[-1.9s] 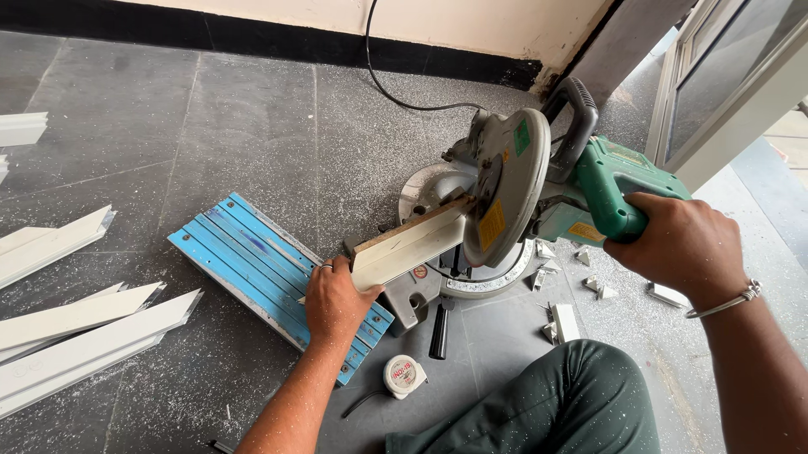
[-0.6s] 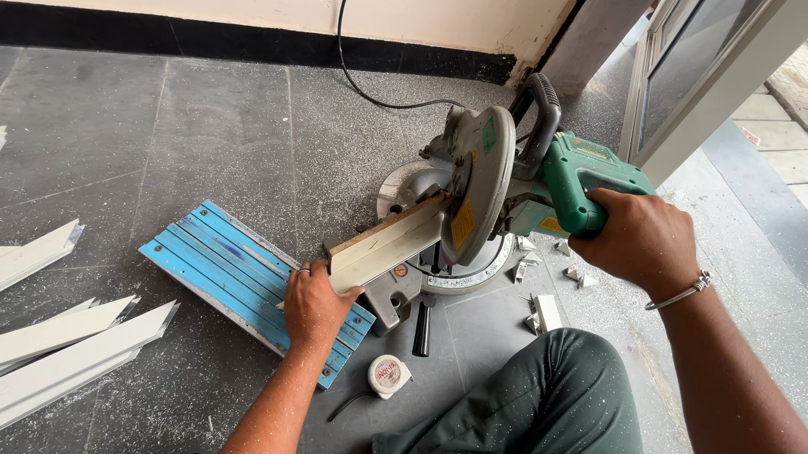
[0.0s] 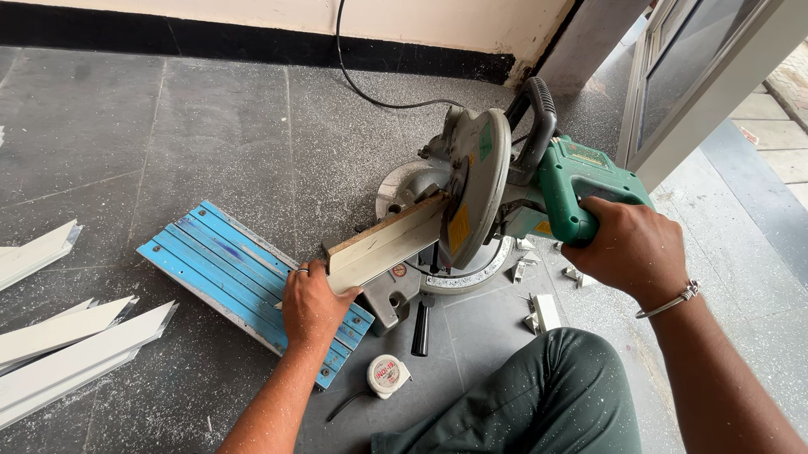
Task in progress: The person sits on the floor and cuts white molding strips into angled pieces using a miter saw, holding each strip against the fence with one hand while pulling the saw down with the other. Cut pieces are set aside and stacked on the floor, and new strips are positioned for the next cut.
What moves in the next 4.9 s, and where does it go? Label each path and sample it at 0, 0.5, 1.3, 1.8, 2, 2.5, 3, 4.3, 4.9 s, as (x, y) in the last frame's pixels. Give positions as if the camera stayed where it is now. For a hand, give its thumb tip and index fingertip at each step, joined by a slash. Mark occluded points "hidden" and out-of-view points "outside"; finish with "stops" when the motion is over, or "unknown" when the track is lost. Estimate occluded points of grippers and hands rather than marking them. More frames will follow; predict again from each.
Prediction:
right hand: (567, 250)/(583, 220) (562, 261)/(573, 230) (591, 226)/(600, 185) (582, 241)/(599, 197) (584, 243)/(600, 198) (584, 237)/(596, 195) (568, 255)/(580, 217) (570, 252)/(585, 211) (568, 250)/(582, 221)

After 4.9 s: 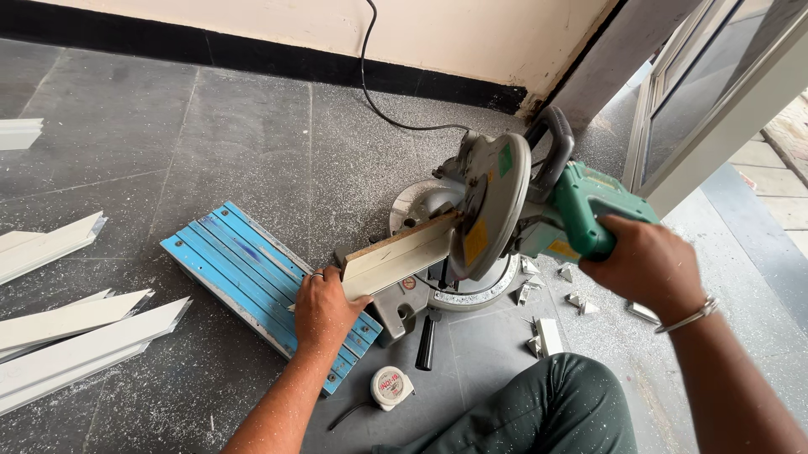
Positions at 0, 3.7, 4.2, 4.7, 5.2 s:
green and grey miter saw: (515, 209) hidden hidden hidden (555, 196)
short white molding strip: (377, 274) (105, 260) stops
medium white molding strip: hidden outside outside (113, 364) (239, 295)
long white molding strip: hidden outside outside (153, 357) (262, 297)
left hand: (368, 300)/(336, 279) outside outside (221, 318)/(205, 278) (291, 262)/(263, 252)

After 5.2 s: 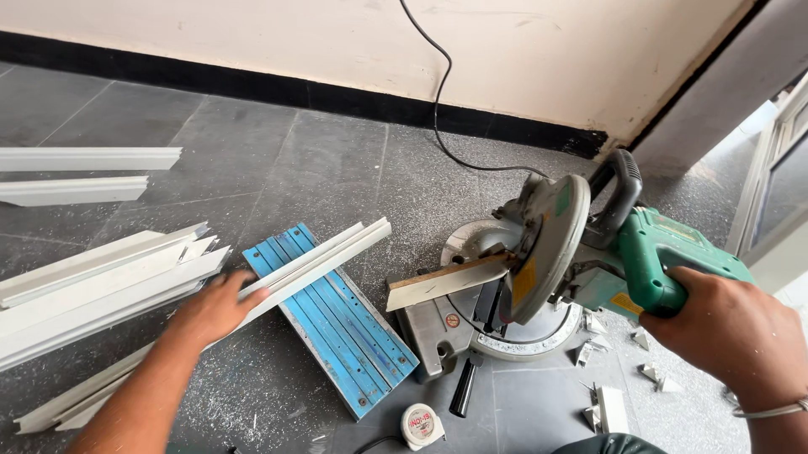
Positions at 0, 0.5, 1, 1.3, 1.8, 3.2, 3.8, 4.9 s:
green and grey miter saw: (571, 252) (572, 258) (569, 263) (565, 264) (565, 265) (570, 268) (563, 272) (569, 271)
medium white molding strip: (208, 315) (187, 296) (293, 374) (330, 366) (342, 365) (336, 351) (333, 354) (331, 356)
long white molding strip: (227, 322) (215, 343) stops
left hand: (268, 289)/(247, 274) (196, 301)/(185, 291) (362, 345)/(339, 349) (399, 322)/(371, 322) (401, 337)/(369, 316) (394, 347)/(374, 318) (392, 349)/(374, 322) (388, 352)/(372, 321)
right hand: (647, 322)/(672, 297) (644, 327)/(671, 298) (645, 334)/(674, 301) (647, 336)/(676, 299) (652, 336)/(679, 298) (672, 336)/(681, 294) (659, 346)/(683, 305) (671, 332)/(689, 289)

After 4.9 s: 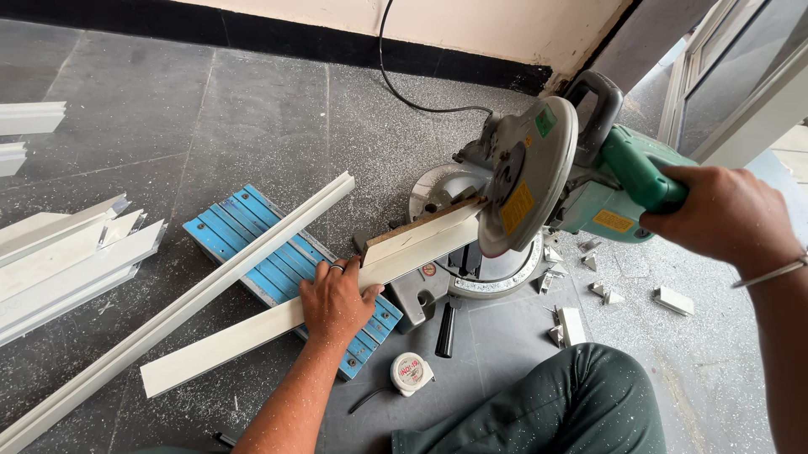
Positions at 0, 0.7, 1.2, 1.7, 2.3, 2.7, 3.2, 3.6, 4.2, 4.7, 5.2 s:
green and grey miter saw: (550, 184) (544, 197) (544, 200) (542, 201) (540, 201) (539, 203) (536, 207) (538, 208) (549, 204) (565, 190) (568, 189)
medium white molding strip: (316, 304) (313, 307) (310, 310) (309, 312) (307, 313) (305, 314) (303, 316) (304, 315) (308, 317) (192, 194) (208, 318)
left hand: (377, 290)/(354, 262) (376, 292)/(354, 264) (375, 294)/(354, 266) (374, 295)/(354, 268) (375, 296)/(354, 269) (374, 296)/(353, 270) (373, 296)/(353, 270) (373, 296)/(355, 268) (374, 297)/(356, 267) (140, 273)/(144, 246) (194, 322)/(194, 319)
right hand: (648, 227)/(663, 186) (626, 255)/(652, 211) (617, 259)/(642, 218) (614, 260)/(640, 221) (613, 259)/(636, 222) (611, 262)/(635, 223) (604, 270)/(624, 235) (602, 273)/(619, 250) (616, 259)/(633, 242) (650, 233)/(666, 201) (651, 234)/(668, 201)

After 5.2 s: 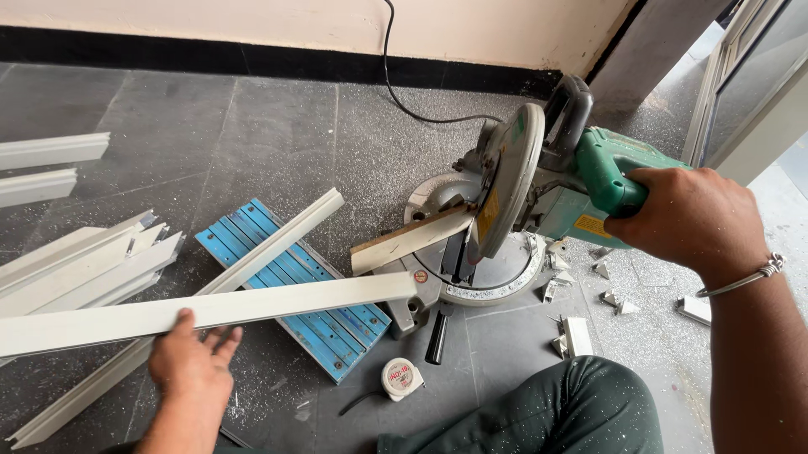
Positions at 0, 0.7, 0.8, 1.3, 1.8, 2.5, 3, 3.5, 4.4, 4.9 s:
medium white molding strip: (196, 311) (313, 320) (310, 318) (354, 317) (300, 304) (301, 310) (302, 302) (296, 312) (308, 313) (309, 312)
left hand: (180, 314)/(185, 312) (341, 330)/(319, 285) (336, 326)/(318, 293) (387, 312)/(372, 285) (342, 302)/(325, 273) (348, 304)/(330, 276) (350, 297)/(331, 267) (344, 314)/(333, 284) (354, 317)/(346, 286) (353, 318)/(343, 288)
right hand: (615, 232)/(634, 198) (615, 233)/(637, 201) (616, 233)/(638, 202) (616, 233)/(637, 193) (616, 234)/(633, 196) (609, 233)/(631, 191) (620, 234)/(625, 196) (614, 231)/(636, 208) (481, 247)/(481, 246) (504, 268)/(489, 252)

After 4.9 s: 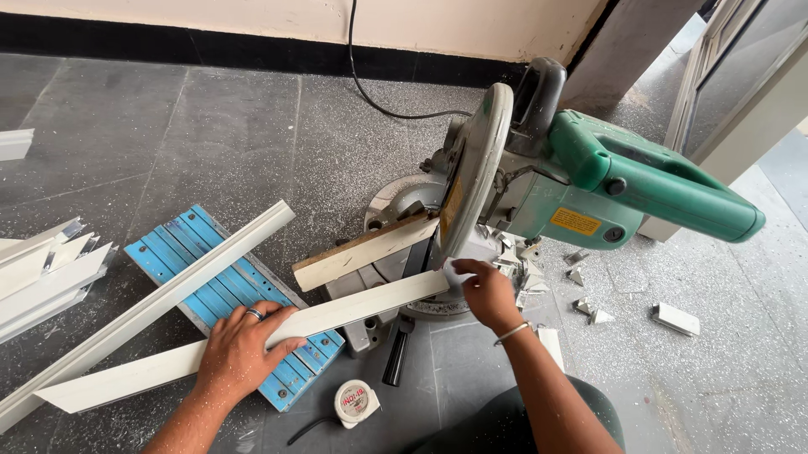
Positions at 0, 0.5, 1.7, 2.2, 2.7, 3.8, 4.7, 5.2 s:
green and grey miter saw: (511, 183) (511, 183) (505, 188) (503, 188) (495, 202) (494, 210) (486, 215) (487, 224)
medium white molding strip: (250, 339) (239, 358) (237, 333) (234, 336) (232, 335) (229, 338) (233, 336) (238, 336)
left hand: (301, 344)/(292, 309) (298, 341)/(285, 308) (304, 318)/(280, 291) stops
right hand: (472, 282)/(457, 264) (477, 308)/(464, 276) (587, 221)/(617, 189) (589, 220)/(614, 184) (552, 270)/(576, 232) (537, 289)/(564, 248) (532, 302)/(552, 259) (524, 313)/(546, 273)

